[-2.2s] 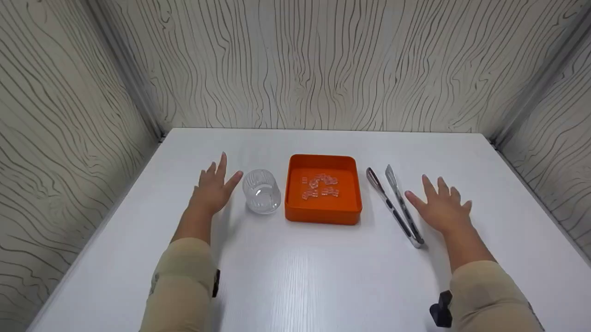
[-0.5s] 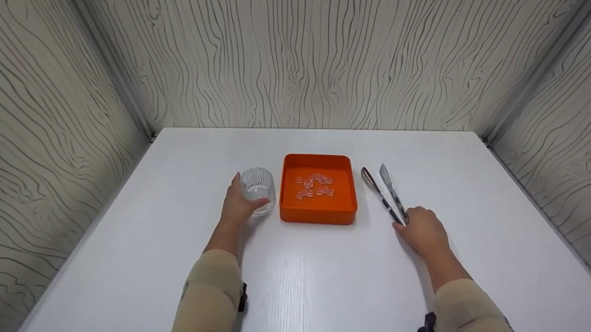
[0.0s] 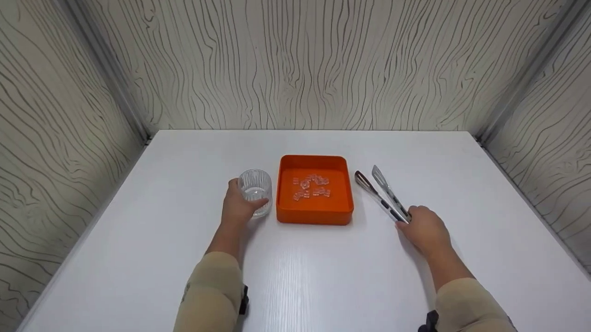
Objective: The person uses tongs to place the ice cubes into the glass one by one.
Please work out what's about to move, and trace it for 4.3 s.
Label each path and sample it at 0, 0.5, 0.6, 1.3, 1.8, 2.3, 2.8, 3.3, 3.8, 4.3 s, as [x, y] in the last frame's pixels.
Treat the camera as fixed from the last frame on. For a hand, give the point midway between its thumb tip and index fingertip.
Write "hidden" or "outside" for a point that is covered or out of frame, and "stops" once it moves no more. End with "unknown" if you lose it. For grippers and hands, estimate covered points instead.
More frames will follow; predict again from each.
clear ribbed glass: [255, 193] [248, 193] [246, 192] [238, 184] [255, 190] [291, 210] [309, 229] stops
metal tongs: [390, 202] [390, 198] [391, 198] [394, 190] [389, 180] [377, 176] [371, 177] [368, 181] stops
left hand: [261, 197] [253, 198] [252, 198] [245, 189] [262, 195] [299, 215] [318, 233] [322, 237] [320, 235] [318, 235]
right hand: [409, 231] [413, 225] [413, 223] [416, 217] [410, 207] [399, 203] [393, 205] stops

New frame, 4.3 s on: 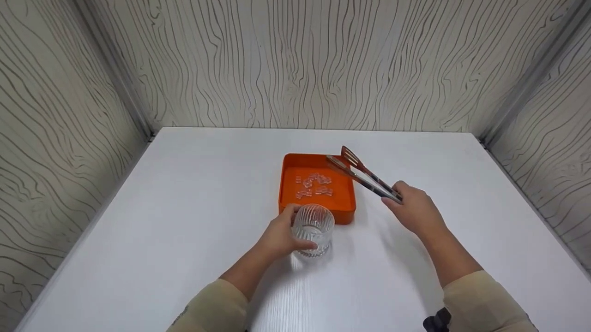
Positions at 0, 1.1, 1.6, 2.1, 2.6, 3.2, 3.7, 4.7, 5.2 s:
metal tongs: [371, 181] [368, 185] [370, 184] [367, 189] [362, 194] [367, 191] [375, 184] [373, 201] [368, 211]
clear ice cube: [330, 193] [330, 193] [330, 193] [330, 193] [329, 193] [329, 185] [333, 176] [322, 199] [315, 213]
right hand: [394, 207] [395, 206] [397, 205] [393, 207] [389, 209] [394, 207] [404, 203] [410, 217] [402, 226]

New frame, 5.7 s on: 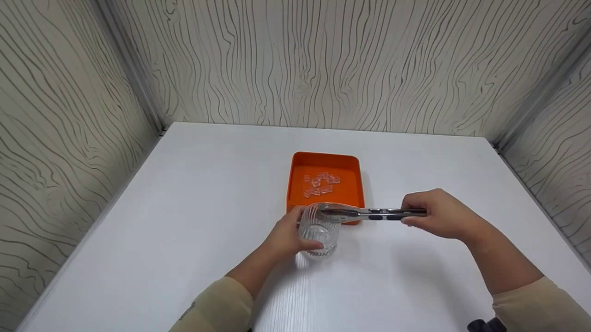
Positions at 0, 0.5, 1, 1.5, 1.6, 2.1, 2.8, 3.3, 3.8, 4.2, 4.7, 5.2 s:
metal tongs: [377, 214] [380, 205] [378, 192] [371, 194] [369, 195] [364, 195] [361, 196] [362, 196] [364, 196] [366, 194] [369, 190] [374, 188]
clear ice cube: hidden hidden hidden hidden hidden hidden [325, 188] [326, 188] [327, 188] [329, 186] [329, 181] [329, 176]
right hand: [411, 229] [415, 223] [411, 214] [399, 215] [398, 215] [391, 215] [386, 216] [388, 215] [390, 215] [392, 214] [394, 210] [402, 209]

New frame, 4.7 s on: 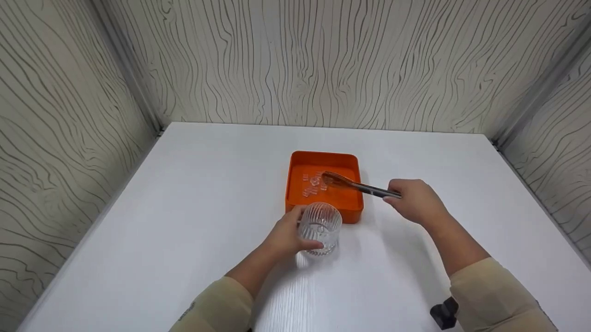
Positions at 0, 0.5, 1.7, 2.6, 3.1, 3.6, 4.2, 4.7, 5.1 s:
metal tongs: [368, 189] [373, 186] [371, 210] [372, 213] [374, 200] [374, 190] [362, 192] [358, 193] [354, 194]
clear ice cube: [328, 180] [328, 175] [317, 206] [317, 236] hidden hidden hidden hidden hidden
right hand: [394, 209] [401, 207] [405, 227] [404, 230] [408, 221] [405, 214] [388, 215] [384, 214] [380, 214]

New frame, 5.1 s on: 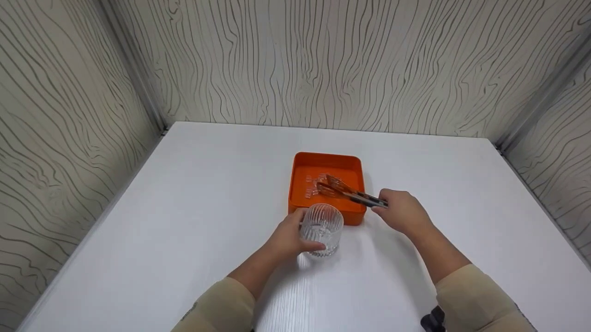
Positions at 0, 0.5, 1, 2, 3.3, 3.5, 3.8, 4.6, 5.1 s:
metal tongs: [357, 196] [356, 196] [356, 197] [367, 191] [374, 192] [374, 194] [376, 201] [375, 212] [377, 209]
clear ice cube: hidden [321, 184] [321, 186] [328, 178] [324, 178] [321, 182] [321, 191] [322, 236] hidden
right hand: [383, 217] [381, 217] [381, 217] [394, 212] [404, 216] [405, 217] [409, 222] [409, 231] [411, 229]

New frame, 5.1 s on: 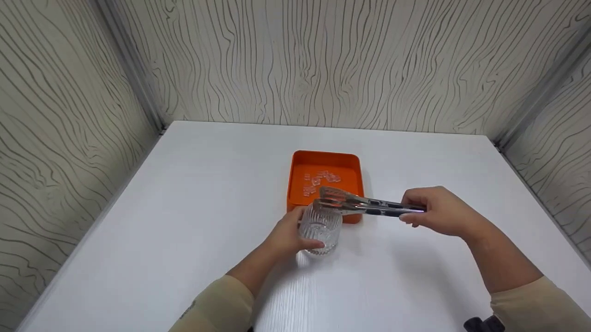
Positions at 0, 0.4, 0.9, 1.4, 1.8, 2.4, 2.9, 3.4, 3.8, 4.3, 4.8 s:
metal tongs: [375, 207] [373, 195] [365, 190] [354, 194] [348, 198] [345, 197] [346, 198] [347, 198] [353, 198] [357, 195] [364, 191]
clear ice cube: hidden hidden hidden hidden hidden [312, 187] [312, 188] [314, 188] [318, 186] [320, 183] [324, 178]
right hand: [409, 226] [405, 218] [393, 214] [380, 216] [375, 219] [369, 217] [370, 218] [372, 218] [377, 218] [382, 216] [390, 212]

